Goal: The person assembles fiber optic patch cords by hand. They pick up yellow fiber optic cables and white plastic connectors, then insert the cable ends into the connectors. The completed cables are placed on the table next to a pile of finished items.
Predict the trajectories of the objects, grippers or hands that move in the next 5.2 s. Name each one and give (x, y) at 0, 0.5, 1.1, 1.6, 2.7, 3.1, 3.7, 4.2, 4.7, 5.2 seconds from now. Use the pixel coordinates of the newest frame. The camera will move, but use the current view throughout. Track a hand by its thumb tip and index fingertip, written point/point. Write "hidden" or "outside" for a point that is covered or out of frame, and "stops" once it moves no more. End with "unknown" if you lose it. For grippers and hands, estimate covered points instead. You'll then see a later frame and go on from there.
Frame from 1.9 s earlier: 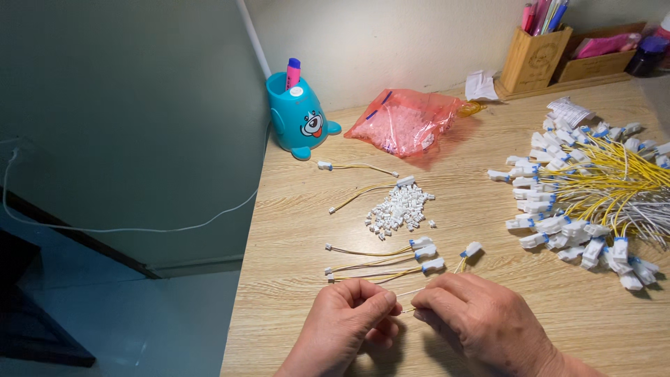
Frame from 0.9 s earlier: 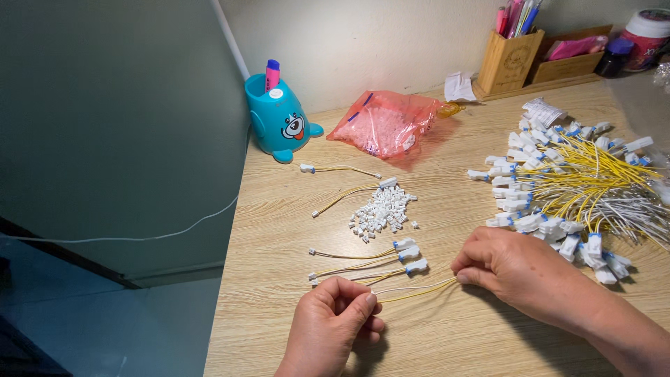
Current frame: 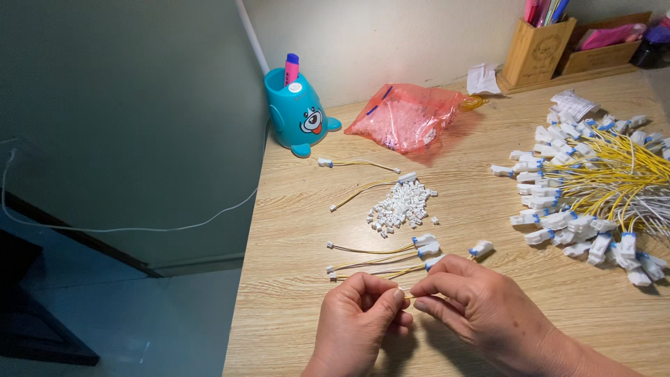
yellow and white cable with white plug: (440, 281) (439, 275) (437, 271) (438, 270) (433, 269) (439, 269) (441, 270) (441, 271) (444, 271) (451, 276)
left hand: (403, 291)/(398, 292) (398, 288)/(395, 292) (398, 286)/(390, 281) (399, 286)/(394, 280) (403, 289)/(393, 279) (402, 293)/(404, 284) (402, 292)/(401, 286) (401, 298)/(405, 294) (406, 301)/(411, 293) (400, 301)/(402, 301)
right hand: (419, 303)/(412, 300) (420, 298)/(418, 302) (420, 296)/(421, 303) (422, 293)/(424, 293) (419, 288)/(426, 291) (420, 289)/(427, 292) (420, 290)/(423, 292) (420, 292)/(425, 294) (421, 292)/(430, 295) (416, 296)/(426, 299)

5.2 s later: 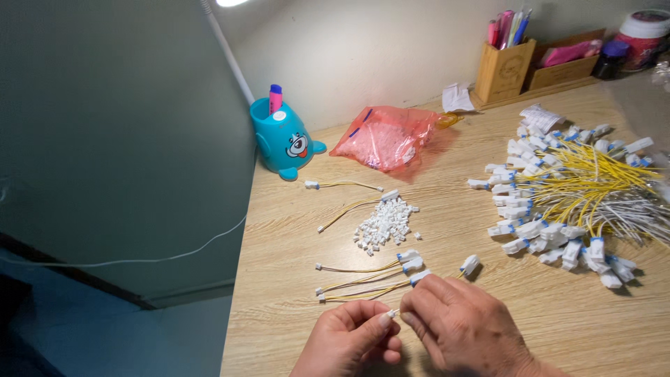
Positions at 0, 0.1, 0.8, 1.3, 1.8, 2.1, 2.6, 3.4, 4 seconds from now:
yellow and white cable with white plug: (434, 291) (436, 294) (435, 292) (430, 283) (413, 287) (414, 295) (398, 280) (399, 299) (405, 297)
small white plastic connector: (392, 313) (388, 316) (392, 318) (395, 319) (369, 305) (365, 309) (348, 295) (364, 300) (377, 306)
left hand: (388, 319)/(391, 318) (386, 320)/(387, 319) (390, 322)/(391, 321) (395, 323)/(396, 324) (370, 305)/(369, 311) (367, 308)/(362, 320) (351, 294)/(341, 302) (362, 300)/(371, 294) (375, 305)/(380, 294)
right hand: (401, 313)/(411, 316) (401, 312)/(410, 319) (403, 313)/(410, 319) (400, 318)/(414, 323) (441, 299)/(432, 266) (444, 295)/(447, 287) (434, 291)/(437, 289) (400, 310)/(399, 290) (385, 308)/(392, 308)

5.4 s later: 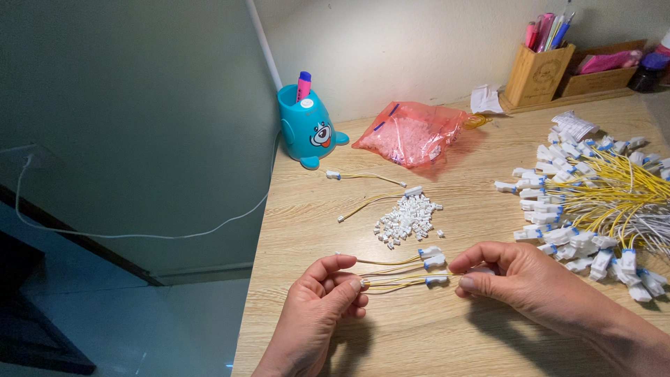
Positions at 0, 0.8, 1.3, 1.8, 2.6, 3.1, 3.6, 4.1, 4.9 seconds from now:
yellow and white cable with white plug: (414, 282) (419, 277) (411, 282) (399, 295) (390, 300) (388, 295) (387, 290) (388, 292) (398, 294)
small white plastic connector: (363, 283) (362, 284) (360, 287) (345, 297) (343, 300) (337, 292) stops
left hand: (359, 281)/(356, 262) (361, 282)/(354, 264) (360, 284)/(353, 268) (346, 298)/(353, 289) (338, 298)/(341, 282) (334, 292)/(342, 285) (334, 287)/(339, 281) (335, 287)/(341, 286) (347, 292)/(350, 282)
right hand: (459, 282)/(451, 273) (467, 280)/(470, 267) (467, 274)/(474, 278) (452, 293)/(452, 296) (448, 294)/(444, 299) (440, 290)/(436, 292) (440, 285)/(437, 285) (439, 284)/(434, 284) (568, 221)/(558, 211)

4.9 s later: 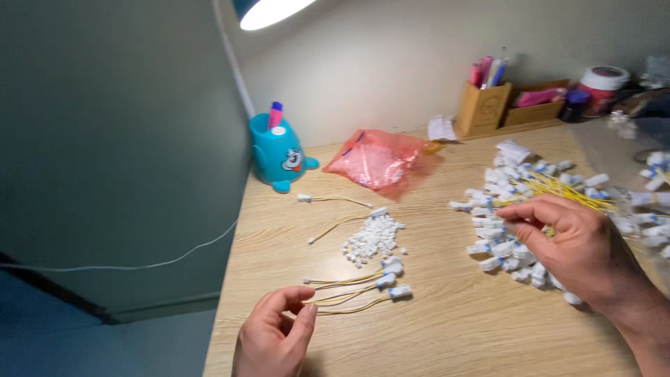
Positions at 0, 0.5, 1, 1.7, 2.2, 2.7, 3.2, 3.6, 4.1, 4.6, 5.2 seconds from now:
yellow and white cable with white plug: hidden hidden (513, 208) (454, 232) (399, 293) (410, 303) (415, 328) (406, 327) (410, 326) (418, 329) (418, 325)
left hand: (314, 308)/(317, 298) (386, 327)/(391, 318) (383, 324)/(387, 311) (429, 307)/(405, 255) (384, 311)/(389, 299) (378, 309)/(378, 312) (396, 337)/(394, 348) (353, 331)/(353, 344) (365, 333)/(364, 348) (373, 330)/(374, 342) (343, 262)/(348, 256)
right hand: (505, 230)/(496, 222) (477, 251)/(474, 240) (486, 208)/(485, 206) (507, 179)/(500, 173) (431, 276)/(425, 253) (449, 287)/(449, 276) (439, 311)/(443, 297) (450, 317)/(459, 320) (428, 316)/(423, 305) (385, 329)/(380, 336) (387, 326)/(389, 329)

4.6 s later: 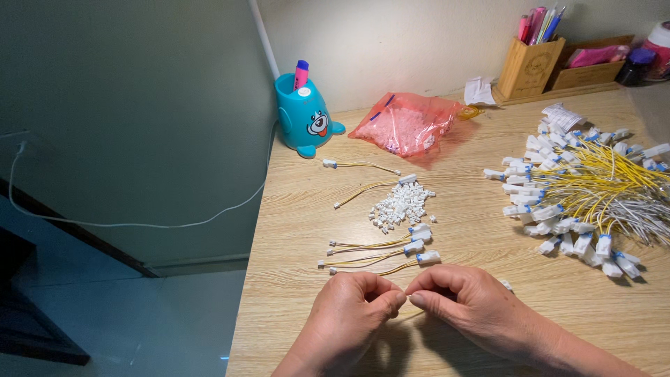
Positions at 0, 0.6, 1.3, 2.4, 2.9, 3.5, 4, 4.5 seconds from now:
small white plastic connector: hidden hidden (388, 220) (394, 287) (395, 287) (395, 286) (395, 286) (400, 286)
left hand: (402, 296)/(402, 307) (373, 229)/(378, 223) (387, 223)/(385, 221) (398, 295)/(397, 282) (398, 292)/(395, 282) (398, 289)/(393, 282) (396, 288)/(402, 279) (399, 286)/(399, 293)
right hand: (412, 297)/(407, 303) (415, 294)/(416, 298) (416, 292)/(416, 295) (420, 291)/(419, 298) (419, 289)/(418, 298) (419, 288)/(422, 299) (419, 289)/(423, 300) (415, 297)/(414, 293)

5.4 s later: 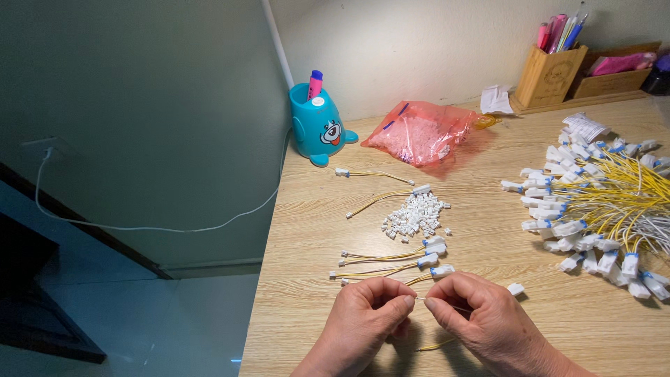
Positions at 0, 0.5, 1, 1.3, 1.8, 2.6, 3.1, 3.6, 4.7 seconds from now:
left hand: (414, 300)/(415, 300) (410, 299)/(413, 301) (411, 298)/(411, 289) (416, 303)/(420, 298) (413, 296)/(412, 302) (407, 292)/(410, 288) (412, 298)/(408, 290) (408, 296)/(407, 290) (411, 299)/(402, 290)

